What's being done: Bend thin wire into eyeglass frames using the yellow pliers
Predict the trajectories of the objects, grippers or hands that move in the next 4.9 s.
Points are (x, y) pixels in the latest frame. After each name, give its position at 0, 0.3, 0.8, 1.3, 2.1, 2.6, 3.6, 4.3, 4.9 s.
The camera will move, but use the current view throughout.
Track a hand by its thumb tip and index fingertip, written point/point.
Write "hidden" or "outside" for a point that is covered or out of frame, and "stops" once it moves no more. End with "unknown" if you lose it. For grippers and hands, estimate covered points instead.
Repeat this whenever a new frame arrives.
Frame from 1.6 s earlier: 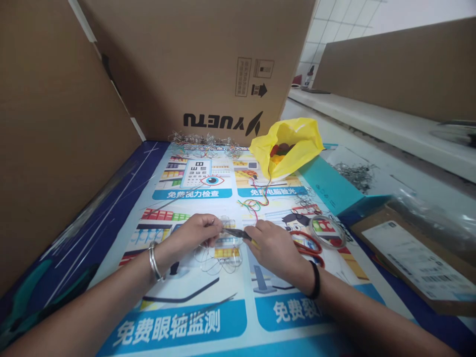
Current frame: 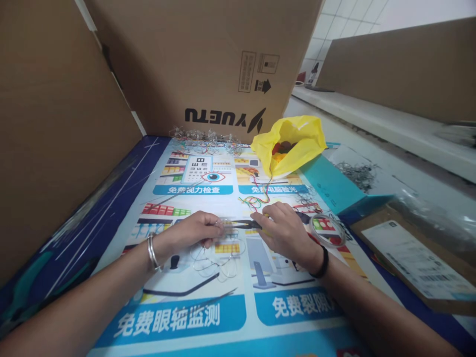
yellow-handled pliers: (256, 225) (252, 230) (249, 233) (249, 234) (249, 233) (249, 232) (260, 216) (257, 220) (259, 222)
thin bent wire frame: (220, 252) (220, 252) (220, 254) (220, 255) (222, 255) (223, 254) (222, 230) stops
left hand: (225, 234)/(221, 239) (225, 234)/(222, 240) (225, 236)/(220, 241) (225, 236)/(219, 241) (227, 234)/(221, 240) (226, 235)/(220, 237) (220, 215)/(215, 221) (222, 218)/(217, 225) (223, 218)/(217, 225)
right hand: (261, 225)/(253, 219) (258, 228)/(250, 223) (257, 229)/(249, 227) (257, 230)/(250, 229) (256, 229)/(253, 230) (256, 229)/(253, 230) (258, 220)/(255, 213) (259, 222)/(257, 218) (266, 222)/(259, 217)

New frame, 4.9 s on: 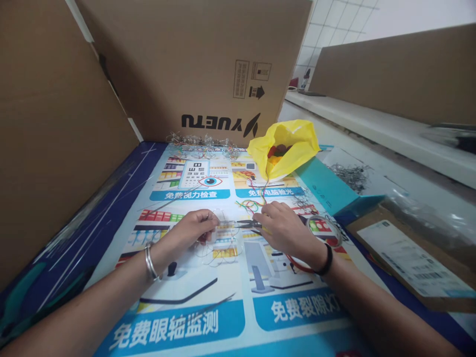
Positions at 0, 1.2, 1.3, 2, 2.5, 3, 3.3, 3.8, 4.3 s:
yellow-handled pliers: (257, 225) (247, 233) (247, 231) (253, 226) stops
thin bent wire frame: (219, 236) (216, 239) (216, 239) (218, 231) (219, 230) (220, 232) (224, 237) (222, 244) (224, 245)
left hand: (221, 222)/(214, 229) (214, 224)/(217, 229) (214, 223)/(216, 228) (215, 218)/(215, 223) (216, 219)/(215, 224) (220, 219)/(218, 225) (224, 226)/(224, 223) (233, 218)/(230, 224) (233, 222)/(225, 231)
right hand: (264, 225)/(256, 220) (261, 234)/(247, 225) (260, 233)/(247, 224) (255, 227)/(256, 224) (255, 227)/(255, 222) (252, 229)/(254, 227) (256, 227)/(256, 222) (258, 227)/(254, 227) (261, 224)/(254, 219)

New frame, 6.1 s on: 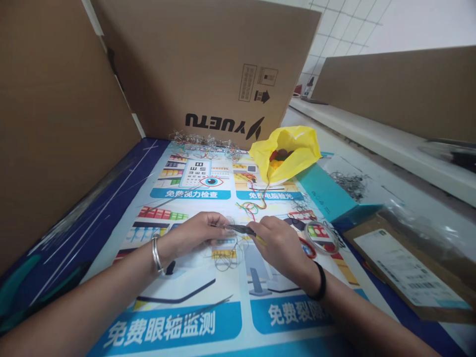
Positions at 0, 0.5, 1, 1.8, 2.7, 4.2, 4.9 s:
yellow-handled pliers: (250, 232) (249, 223) (248, 216) (248, 215) (247, 220) (246, 224) (246, 224)
thin bent wire frame: (225, 249) (228, 245) (232, 237) (232, 235) (227, 235) (225, 239) (224, 239)
left hand: (234, 234)/(228, 234) (228, 233)/(231, 221) (227, 225)/(227, 217) (228, 225)/(225, 221) (227, 218)/(220, 220) stops
right hand: (255, 233)/(252, 230) (259, 223)/(253, 218) (257, 218)/(253, 215) (258, 218)/(254, 217) (252, 222)/(248, 219) (253, 225)/(251, 226) (254, 227)/(250, 228)

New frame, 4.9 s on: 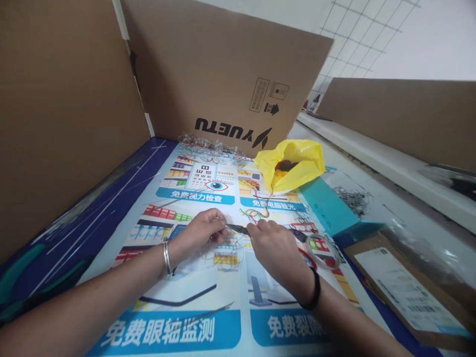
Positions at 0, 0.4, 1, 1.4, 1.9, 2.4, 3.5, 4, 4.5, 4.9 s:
left hand: (229, 224)/(224, 225) (231, 222)/(224, 227) (231, 222)/(225, 226) (230, 220)/(227, 223) (228, 217)/(226, 220) (223, 217)/(222, 220) (220, 218)/(221, 222) stops
right hand: (257, 234)/(253, 235) (258, 235)/(253, 236) (257, 232)/(253, 232) (260, 229)/(255, 225) (260, 230)/(254, 229) (258, 230)/(252, 229) (254, 230)/(250, 226) (249, 234)/(246, 230) stops

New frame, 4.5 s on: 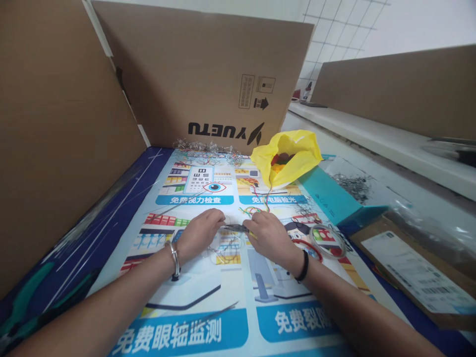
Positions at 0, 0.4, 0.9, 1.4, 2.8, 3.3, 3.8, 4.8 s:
thin bent wire frame: (225, 242) (225, 241) (225, 241) (223, 243) (221, 243) (221, 243) (221, 243) (217, 232)
left hand: (221, 222)/(223, 224) (222, 222)/(224, 222) (223, 224)/(225, 227) (222, 219)/(221, 222) (221, 218)/(220, 219) (224, 219)/(220, 220) (223, 219)/(221, 220) (217, 211)/(213, 213)

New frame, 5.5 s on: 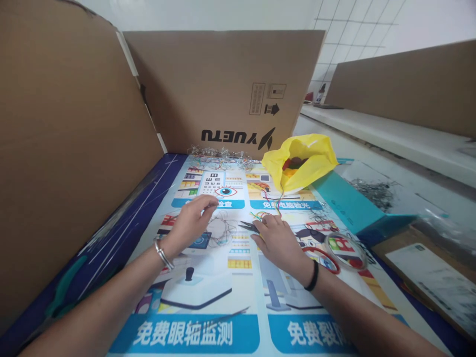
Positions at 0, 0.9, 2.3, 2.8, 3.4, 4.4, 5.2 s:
thin bent wire frame: (219, 229) (219, 229) (211, 224) (212, 228) (216, 228) (211, 223) (224, 221)
left hand: (215, 209)/(222, 209) (208, 207)/(212, 199) (172, 209)/(180, 202) (40, 202)/(89, 188) (141, 196)/(155, 189) (202, 209)/(202, 214) (220, 220)/(224, 206)
right hand: (255, 235)/(255, 225) (253, 236)/(254, 224) (220, 225)/(216, 213) (217, 224)/(214, 212) (230, 210)/(221, 205) (222, 224)/(219, 219) (233, 205)/(228, 200)

